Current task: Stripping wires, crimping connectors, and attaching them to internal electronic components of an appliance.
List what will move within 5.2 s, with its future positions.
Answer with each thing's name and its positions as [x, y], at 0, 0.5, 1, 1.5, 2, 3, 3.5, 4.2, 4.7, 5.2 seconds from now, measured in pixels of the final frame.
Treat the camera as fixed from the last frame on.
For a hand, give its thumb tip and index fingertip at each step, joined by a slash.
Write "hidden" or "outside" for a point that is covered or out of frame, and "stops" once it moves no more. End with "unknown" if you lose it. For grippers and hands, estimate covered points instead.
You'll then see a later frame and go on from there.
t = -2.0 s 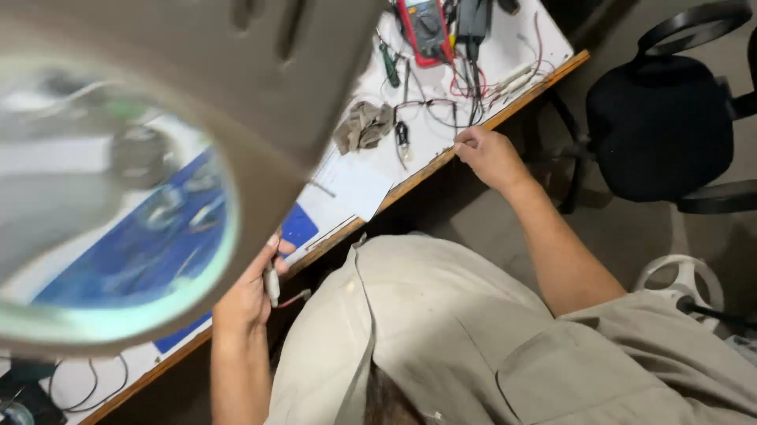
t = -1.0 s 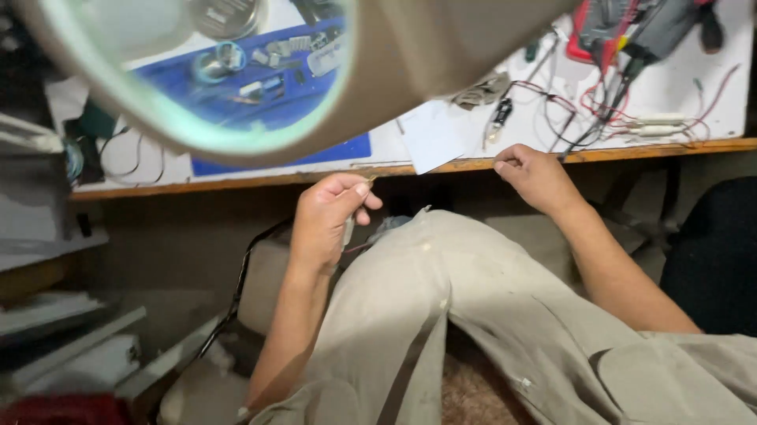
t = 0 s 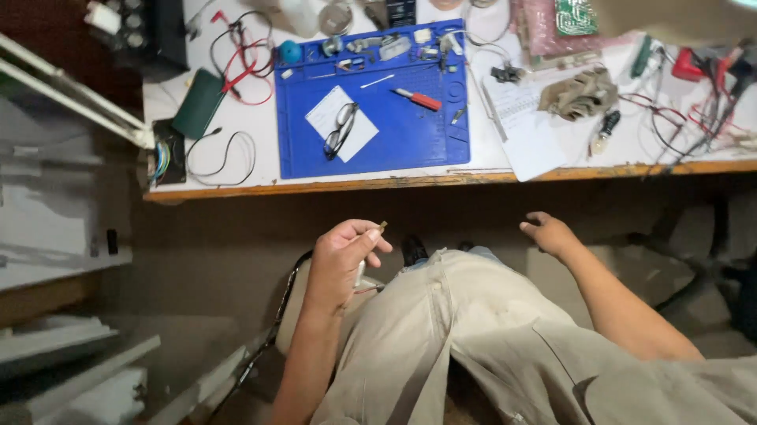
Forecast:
white ceramic resistor with red leads and brass terminal: [360, 269] [421, 200] [491, 172] [512, 181] [513, 197] [519, 255] [477, 257] [378, 231] [390, 224] [395, 217]
beige chair with black metal frame: [290, 325] [355, 347] [407, 365] [428, 357] [386, 386] [391, 372] hidden hidden hidden hidden
left hand: [377, 231]/[381, 226] [452, 181]/[449, 184] [504, 168]/[498, 172] [529, 182]/[523, 186] [531, 193]/[526, 194] [519, 256]/[517, 256] [475, 254]/[473, 256] [393, 228]/[395, 230] [399, 223]/[401, 225] [401, 215]/[403, 217]
right hand: [523, 223]/[532, 218] [469, 341]/[462, 343] [407, 317]/[403, 320] [429, 297]/[430, 302] [381, 410]/[378, 418] [426, 317]/[417, 318] [522, 181]/[518, 177] [513, 230]/[507, 232] [511, 174]/[510, 173] [497, 192]/[500, 195]

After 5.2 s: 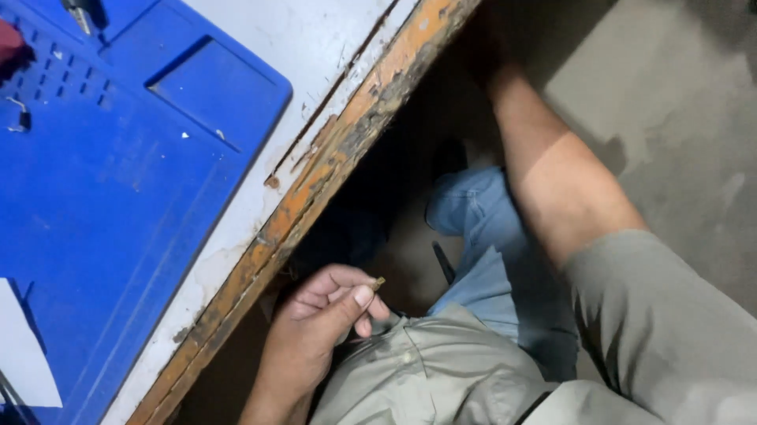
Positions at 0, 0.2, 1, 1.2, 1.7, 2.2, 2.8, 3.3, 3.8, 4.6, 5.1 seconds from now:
white ceramic resistor with red leads and brass terminal: [361, 307] [367, 329] [389, 299] [384, 305] [377, 322] [389, 340] [398, 357] [404, 359] [406, 359] [404, 357] [400, 352]
wooden drawer of hand tools: hidden [532, 34] [490, 94] stops
left hand: [366, 293]/[373, 288] [369, 324]/[377, 319] [381, 307]/[389, 302] [377, 309]/[385, 305] [374, 326]/[382, 322] [384, 347]/[394, 329] [395, 364]/[408, 349] [401, 368]/[410, 352] [399, 369]/[410, 353] [396, 368]/[408, 353] [393, 365]/[405, 348]
right hand: [460, 69]/[467, 67] [483, 79]/[493, 74] [484, 50]/[490, 38] [461, 60]/[473, 32] [471, 77]/[482, 39] [435, 344]/[432, 299] [425, 356]/[425, 315] [426, 344]/[435, 308] [423, 353]/[430, 318] [428, 348]/[427, 319] [425, 344]/[425, 319]

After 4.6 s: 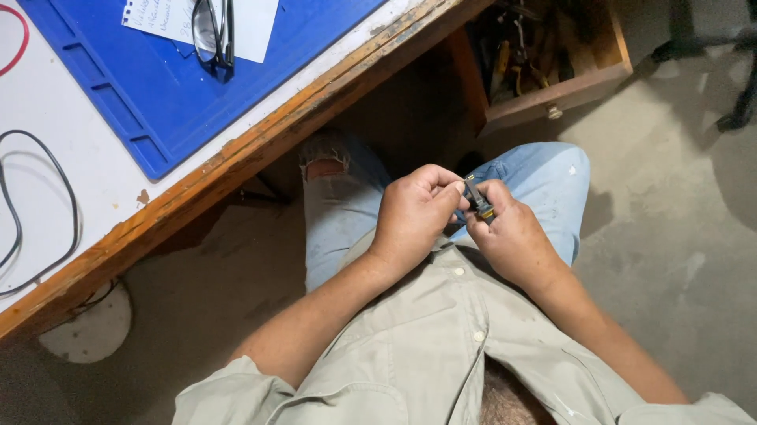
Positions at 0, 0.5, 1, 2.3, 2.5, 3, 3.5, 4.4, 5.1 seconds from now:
right hand: [467, 216]/[469, 198] [466, 212]/[468, 195] [463, 211]/[467, 195] [464, 214]/[465, 193] [461, 218]/[460, 193] [464, 216]/[461, 198] [464, 217]/[463, 199] [463, 216]/[463, 194] [474, 213]/[470, 177]

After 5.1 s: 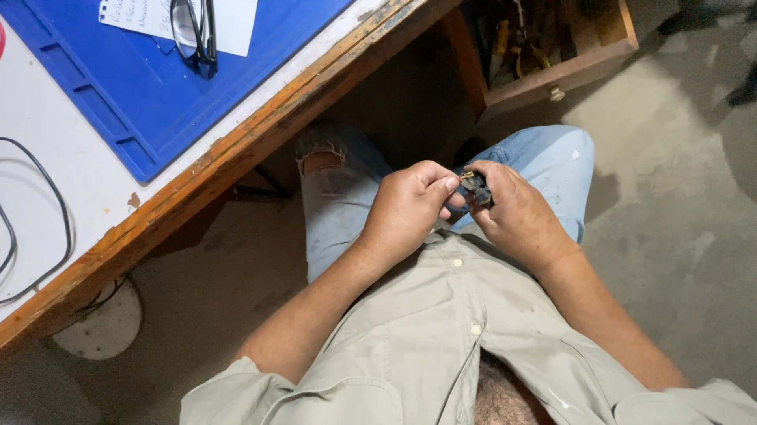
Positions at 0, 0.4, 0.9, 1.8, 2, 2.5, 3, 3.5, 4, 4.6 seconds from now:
left hand: [451, 180]/[461, 185] [451, 180]/[462, 187] [451, 180]/[460, 186] [449, 178]/[457, 180] [449, 177]/[457, 181] [449, 176]/[458, 176] [449, 177]/[447, 176] [448, 177]/[449, 180] stops
right hand: [474, 203]/[470, 166] [472, 203]/[468, 170] [467, 203]/[467, 177] [461, 203]/[461, 183] stops

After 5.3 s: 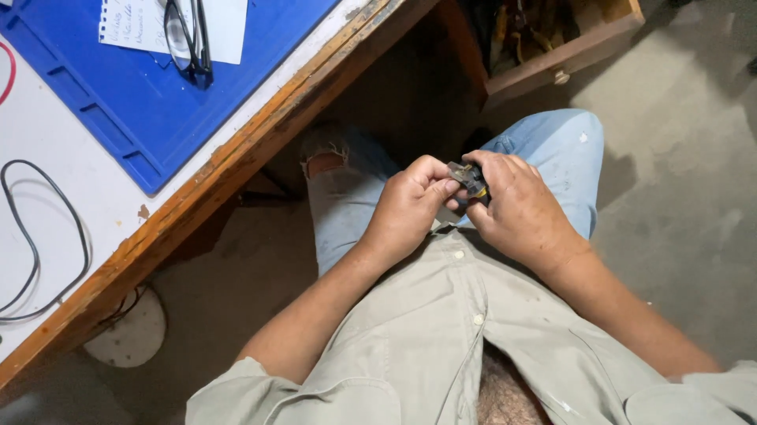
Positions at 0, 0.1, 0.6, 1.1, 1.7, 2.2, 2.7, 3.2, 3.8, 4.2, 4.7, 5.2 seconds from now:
right hand: [472, 202]/[469, 157] [473, 203]/[469, 159] [474, 202]/[471, 169] [471, 200]/[469, 164] [475, 197]/[469, 158] [475, 191]/[475, 172] [470, 191]/[474, 167] [478, 193]/[474, 156] [473, 192]/[472, 163] [468, 193]/[469, 168] [468, 193]/[466, 154] [467, 190]/[458, 166]

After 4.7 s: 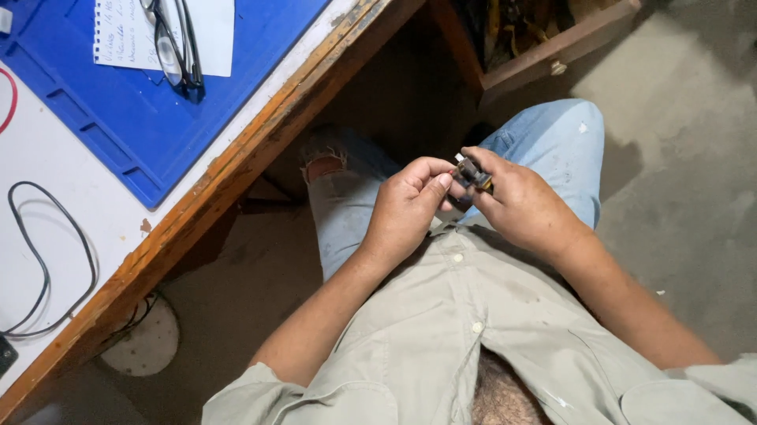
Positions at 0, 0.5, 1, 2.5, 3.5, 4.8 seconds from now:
white ceramic resistor with red leads and brass terminal: [454, 172] [446, 167] [420, 207] [442, 153] [436, 166] [466, 134]
wooden drawer of hand tools: [548, 28] [548, 28] [548, 28] [548, 28] [548, 28] [536, 2]
left hand: [447, 174]/[460, 170] [443, 169]/[455, 165] [441, 164]/[452, 159] [438, 154]/[446, 156] [434, 168]/[443, 168] [475, 122]/[482, 129]
right hand: [465, 190]/[462, 151] [464, 187]/[454, 163] [460, 182]/[445, 169] [448, 147]/[446, 147] [464, 139]/[457, 132] [553, 36]/[558, 42]

